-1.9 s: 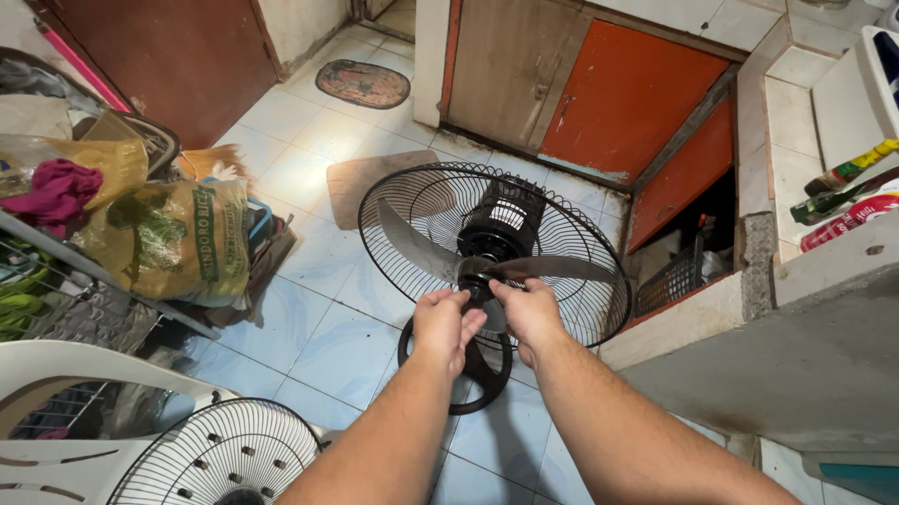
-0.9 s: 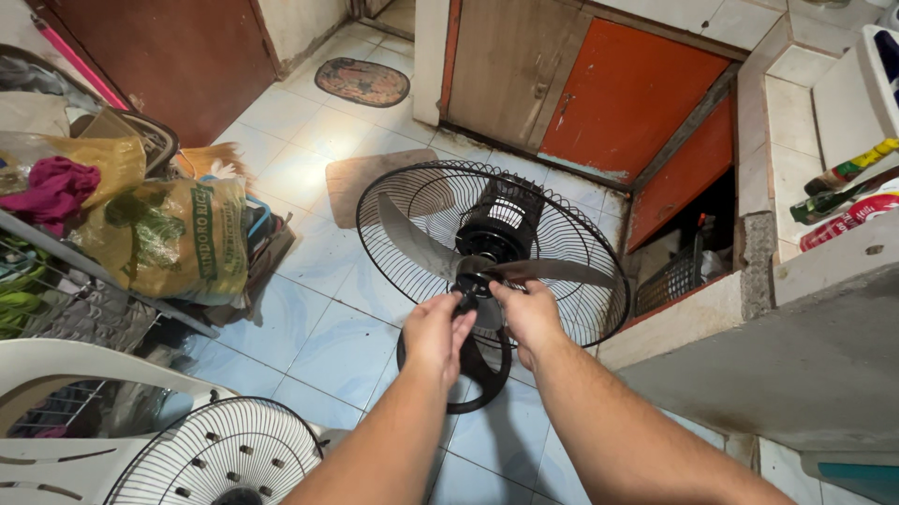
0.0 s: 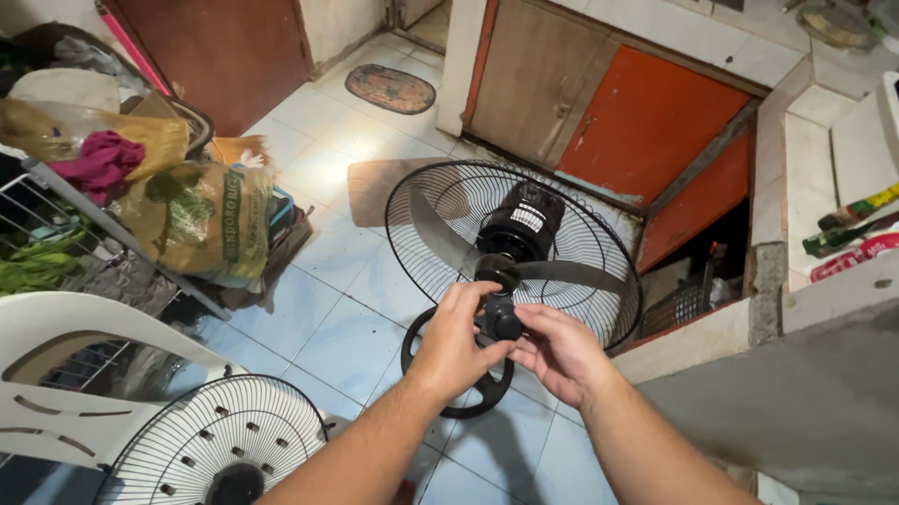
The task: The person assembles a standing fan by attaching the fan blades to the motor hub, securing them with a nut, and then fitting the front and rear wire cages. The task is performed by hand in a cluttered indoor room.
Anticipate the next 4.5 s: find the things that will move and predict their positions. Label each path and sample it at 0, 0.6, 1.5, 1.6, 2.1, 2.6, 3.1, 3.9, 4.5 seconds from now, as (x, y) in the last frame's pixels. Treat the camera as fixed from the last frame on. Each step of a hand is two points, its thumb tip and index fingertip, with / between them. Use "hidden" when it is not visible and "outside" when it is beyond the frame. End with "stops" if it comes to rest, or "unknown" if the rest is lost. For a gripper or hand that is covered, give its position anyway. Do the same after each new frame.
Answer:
black blade nut: (500, 320) (505, 324) (502, 327) (502, 327) (496, 322) (494, 322) (481, 296) (488, 288) (490, 286)
left hand: (508, 346)/(495, 286) (494, 349)/(496, 312) (484, 347)/(490, 307) (484, 347)/(490, 307) (499, 345)/(499, 306) (494, 343)/(497, 311) (490, 306)/(466, 296) (499, 295)/(470, 286) (476, 278)/(493, 303)
right hand: (527, 311)/(512, 310) (533, 314)/(519, 313) (527, 325)/(510, 322) (526, 323)/(514, 322) (517, 318)/(512, 315) (514, 311)/(507, 310) (523, 298)/(524, 287) (521, 253)/(519, 276) (526, 255)/(518, 278)

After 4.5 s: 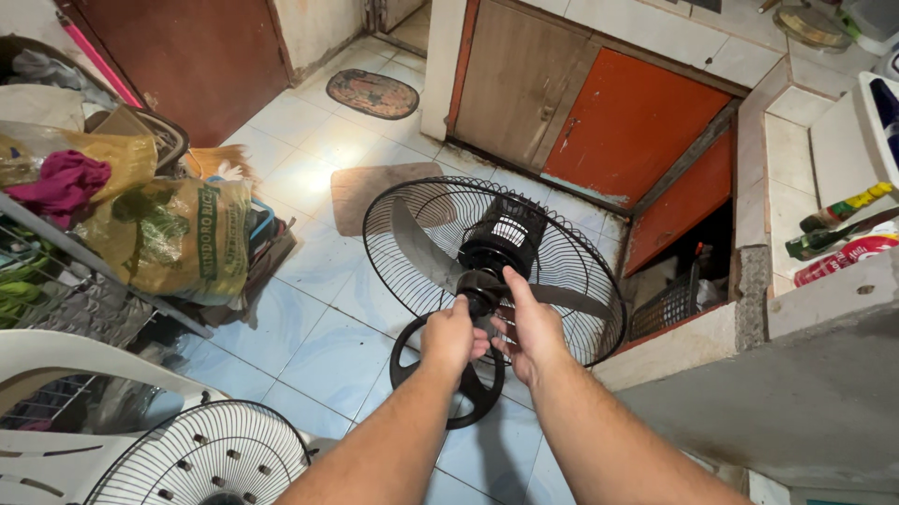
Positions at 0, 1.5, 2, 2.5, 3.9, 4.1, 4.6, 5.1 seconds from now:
left hand: (460, 296)/(478, 320) (469, 304)/(465, 310) (477, 303)/(459, 302) (464, 295)/(454, 305) (463, 298)/(473, 317) (460, 293)/(460, 307) (450, 294)/(461, 308) (452, 296)/(469, 315)

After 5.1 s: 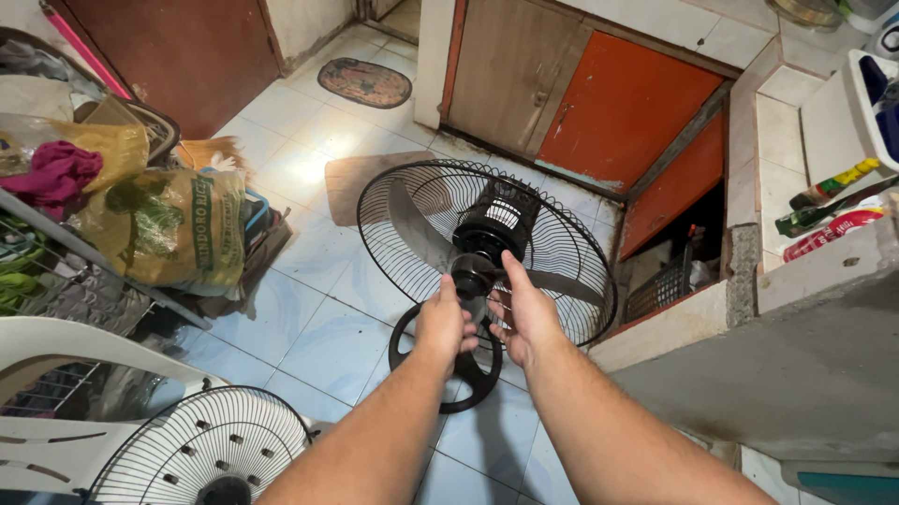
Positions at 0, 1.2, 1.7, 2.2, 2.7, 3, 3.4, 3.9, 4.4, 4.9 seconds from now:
left hand: (446, 277)/(464, 296) (457, 276)/(457, 283) (463, 284)/(467, 304) (479, 290)/(451, 284) (475, 287)/(467, 307) (481, 288)/(459, 294) (477, 280)/(467, 292) (477, 280)/(480, 299) stops

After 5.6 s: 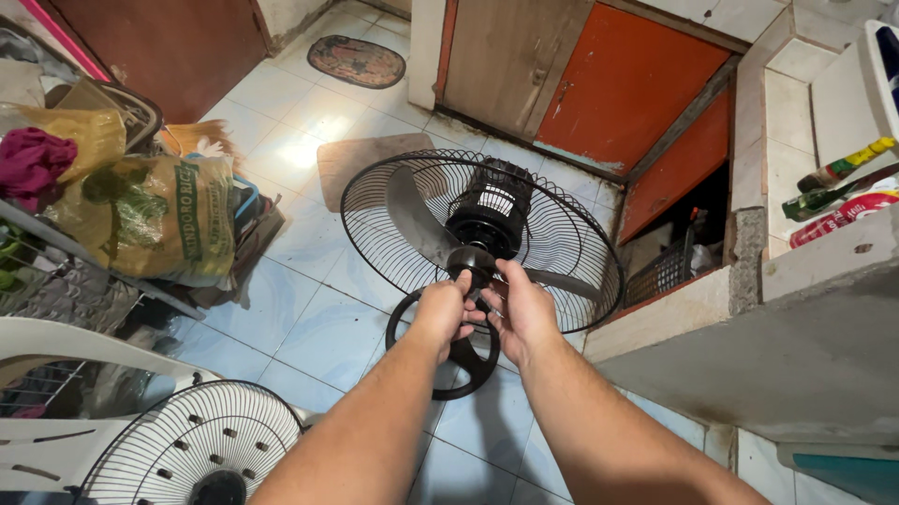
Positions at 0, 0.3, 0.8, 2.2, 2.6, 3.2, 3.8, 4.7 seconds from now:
front wire cage with logo: (197, 453) (197, 453) (197, 453) (197, 453) (197, 453) (192, 485) (224, 446) (267, 408)
left hand: (467, 273)/(474, 294) (465, 274)/(471, 295) (404, 309)/(412, 324) (405, 471)/(406, 448) (407, 458)/(402, 444) (266, 475)/(260, 459) (168, 337)/(186, 346) (315, 291)/(317, 309)
right hand: (502, 264)/(497, 271) (501, 265)/(495, 272) (504, 264)/(497, 272) (498, 305)/(498, 291) (502, 304)/(500, 289) (491, 302)/(486, 280) (491, 306)/(485, 289) (488, 306)/(484, 291)

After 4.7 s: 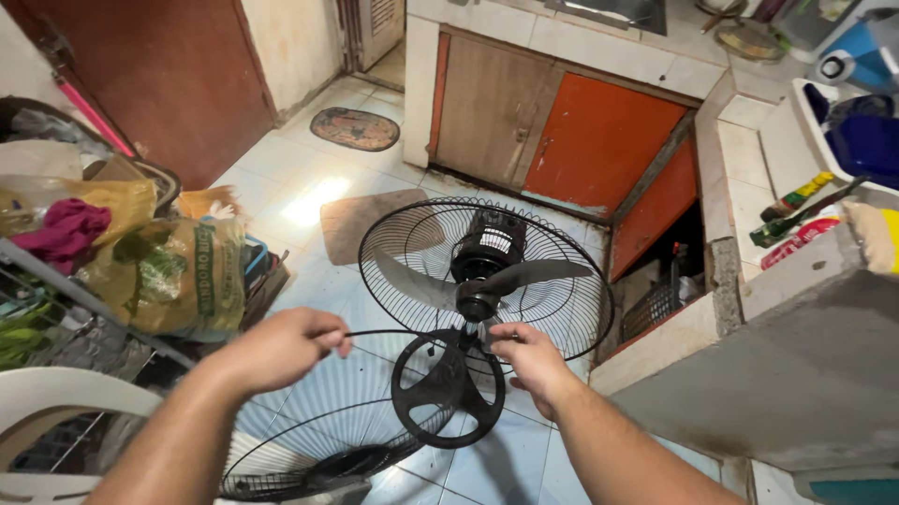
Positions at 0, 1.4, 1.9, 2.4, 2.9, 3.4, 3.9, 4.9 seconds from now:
front wire cage with logo: (337, 414) (474, 330) (478, 316) (480, 316) (471, 324) (471, 321) stops
left hand: (341, 336)/(343, 354) (489, 273)/(471, 268) (468, 234)/(452, 235) (454, 216)/(453, 214) (454, 199)/(452, 198) (451, 206)/(447, 203) (446, 214)/(439, 213) (428, 220)/(432, 212)
right hand: (496, 346)/(492, 333) (582, 312)/(580, 335) (595, 307)/(585, 328) (608, 293)/(601, 317) (605, 278)/(598, 303) (604, 288)/(596, 311) (599, 295)/(588, 314) (599, 294)/(593, 308)

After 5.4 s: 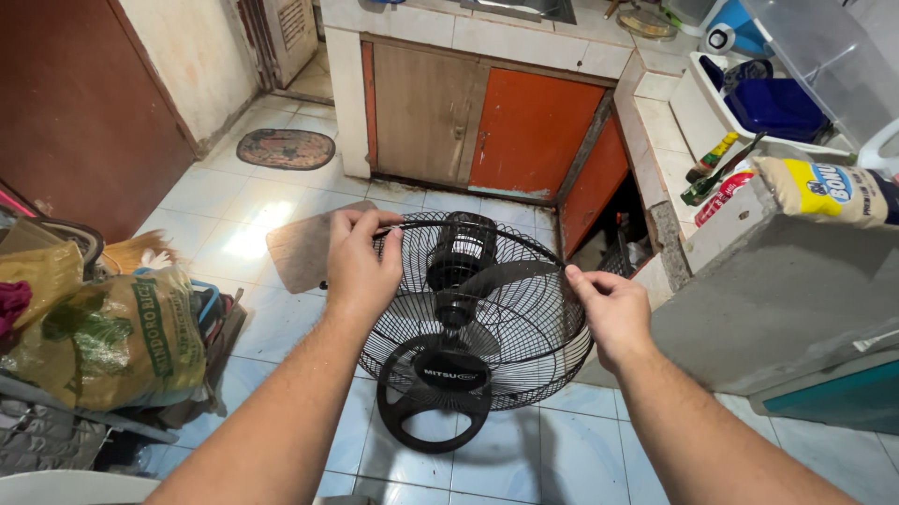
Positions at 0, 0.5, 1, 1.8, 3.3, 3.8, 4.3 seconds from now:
front wire cage with logo: (458, 320) (460, 316) (458, 317) (467, 307) (450, 302) (448, 302) (457, 301)
left hand: (395, 231)/(394, 220) (396, 236)/(401, 220) (398, 233)/(398, 223) (405, 240)/(379, 220) (353, 250)/(324, 264) (349, 257)/(322, 271) (355, 266)/(325, 274)
right hand: (570, 272)/(570, 282) (573, 272)/(570, 280) (572, 274)/(569, 282) (576, 273)/(581, 281) (589, 273)/(613, 295) (591, 273)/(605, 297) (591, 269)/(612, 302)

